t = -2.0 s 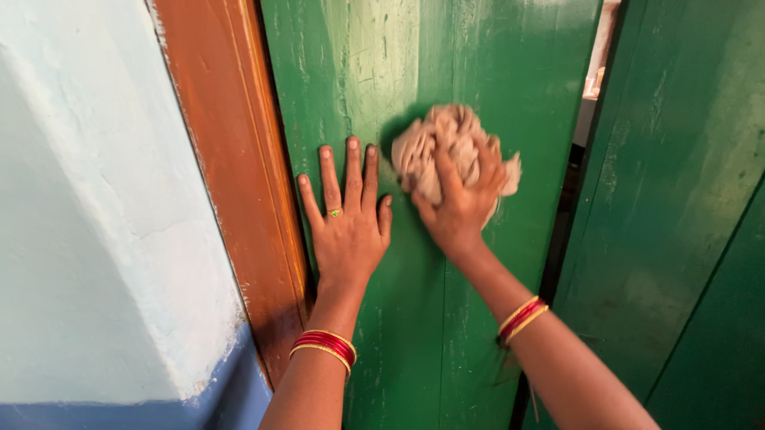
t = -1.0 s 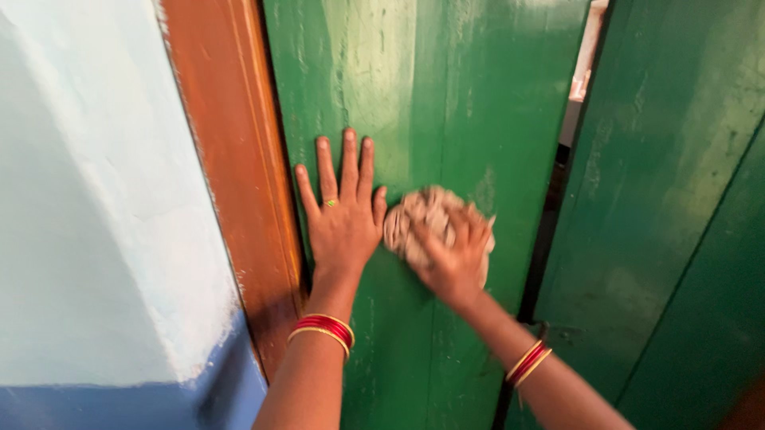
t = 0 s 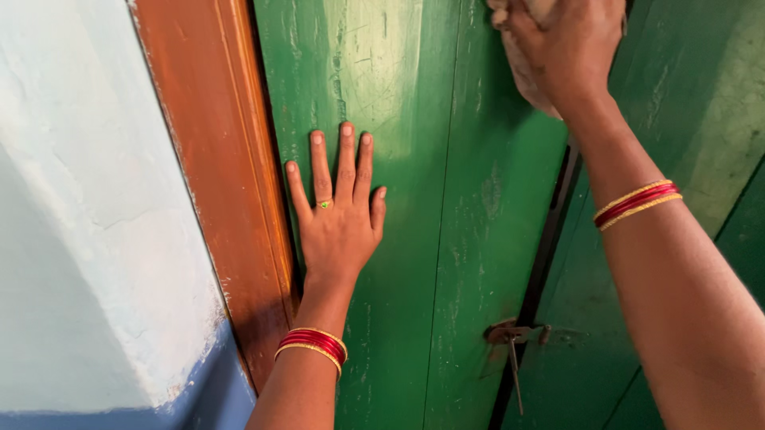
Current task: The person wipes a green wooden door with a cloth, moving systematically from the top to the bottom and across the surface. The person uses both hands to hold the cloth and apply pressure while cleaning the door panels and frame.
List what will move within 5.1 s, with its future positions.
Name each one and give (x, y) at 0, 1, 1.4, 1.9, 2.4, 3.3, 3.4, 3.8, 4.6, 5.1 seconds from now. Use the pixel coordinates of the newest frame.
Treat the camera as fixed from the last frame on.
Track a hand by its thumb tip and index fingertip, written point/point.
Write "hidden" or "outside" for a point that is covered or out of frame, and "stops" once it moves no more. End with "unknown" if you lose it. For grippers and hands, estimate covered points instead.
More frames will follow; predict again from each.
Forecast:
beige cleaning cloth: (538, 36) (501, 212) (461, 275) (387, 59) (342, 11) outside outside outside outside outside
left hand: (378, 183)/(363, 134) (375, 185)/(362, 134) (376, 187)/(361, 137) (394, 194)/(381, 151) (410, 214)/(391, 165) (401, 220)/(414, 181) (392, 216)/(403, 176) (644, 247)/(702, 221) outside outside
right hand: (525, 14)/outside (474, 233)/(507, 200) (440, 301)/(453, 268) (354, 94)/(351, 22) (305, 56)/outside (730, 48)/outside outside outside outside outside

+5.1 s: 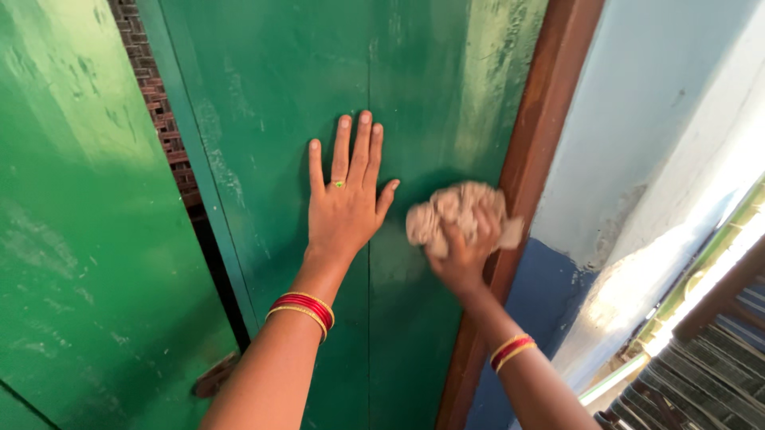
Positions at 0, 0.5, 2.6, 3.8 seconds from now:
beige cleaning cloth: (461, 217) (448, 254) hidden (331, 272)
left hand: (395, 179)/(375, 124) (391, 180)/(370, 126) (390, 194)/(369, 160) outside
right hand: (431, 239)/(443, 220) (430, 277)/(434, 247) unknown

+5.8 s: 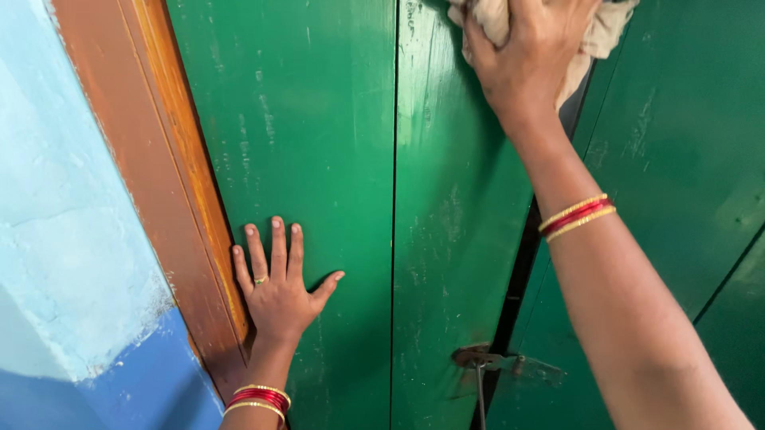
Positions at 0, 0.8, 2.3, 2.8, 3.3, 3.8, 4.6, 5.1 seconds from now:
beige cleaning cloth: hidden (486, 248) (510, 44) (248, 149) (269, 299) (320, 358) (422, 316) (325, 373)
left hand: (339, 270)/(294, 224) (334, 267)/(292, 221) (330, 276)/(293, 232) (307, 295)/(291, 251) (231, 402)/(230, 395) (289, 326)/(284, 282) (320, 307)/(303, 267) (318, 310)/(303, 269)

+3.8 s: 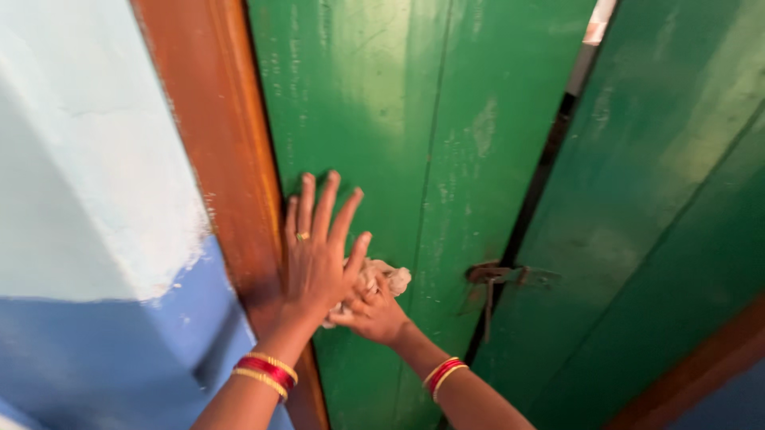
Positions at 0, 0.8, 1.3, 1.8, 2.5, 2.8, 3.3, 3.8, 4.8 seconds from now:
beige cleaning cloth: (373, 284) (474, 229) (379, 297) (393, 284) (408, 208) (416, 171) (433, 84) (421, 282) hidden
right hand: (345, 316)/(331, 308) (446, 251)/(492, 222) (380, 324)/(361, 301) (393, 308)/(381, 283) unknown

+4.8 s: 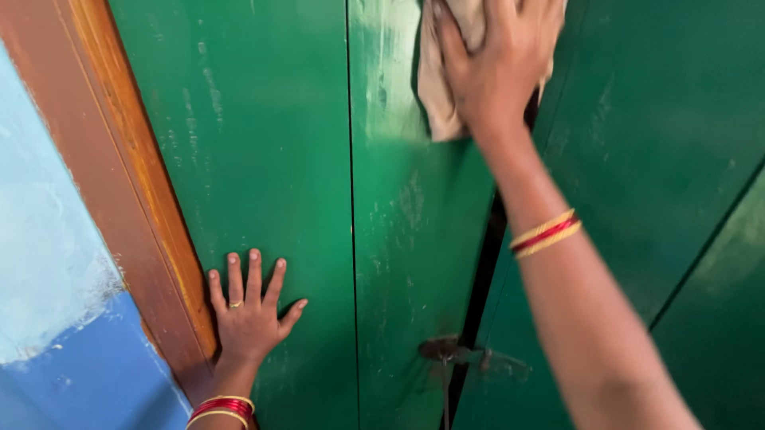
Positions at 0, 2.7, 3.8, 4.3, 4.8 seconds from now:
beige cleaning cloth: hidden (197, 75) (439, 77) (355, 198) (353, 283)

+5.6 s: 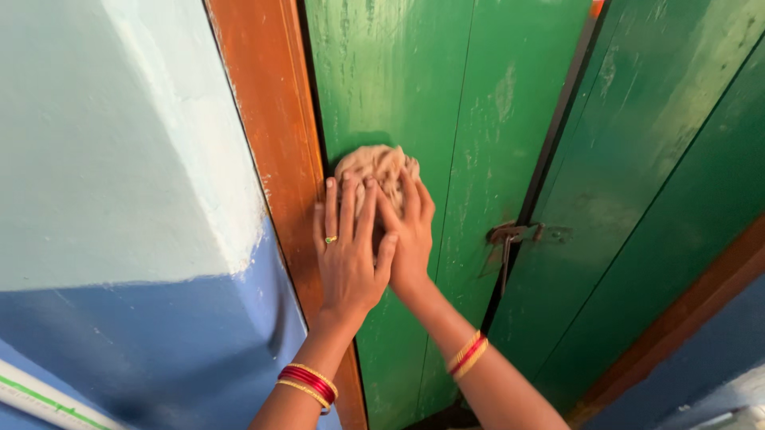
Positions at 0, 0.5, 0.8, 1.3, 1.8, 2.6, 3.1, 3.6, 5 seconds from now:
beige cleaning cloth: (374, 177) (393, 277) (397, 309) (493, 268) (477, 299) (415, 280) (453, 175) (442, 301) (673, 316)
left hand: (395, 231)/(369, 183) (392, 258)/(380, 219) (388, 250)/(386, 218) (387, 245)/(388, 214) (388, 245)/(386, 215) (383, 251)/(381, 219) (380, 250)/(380, 220) (375, 254)/(372, 223) (646, 307)/(623, 305)
right hand: (372, 219)/(373, 185) (370, 304)/(368, 283) (386, 334)/(373, 323) (493, 281)/(509, 253) (469, 300)/(505, 280) (421, 267)/(437, 254) (438, 204)/(468, 168) (449, 327)/(438, 295) (671, 337)/(657, 314)

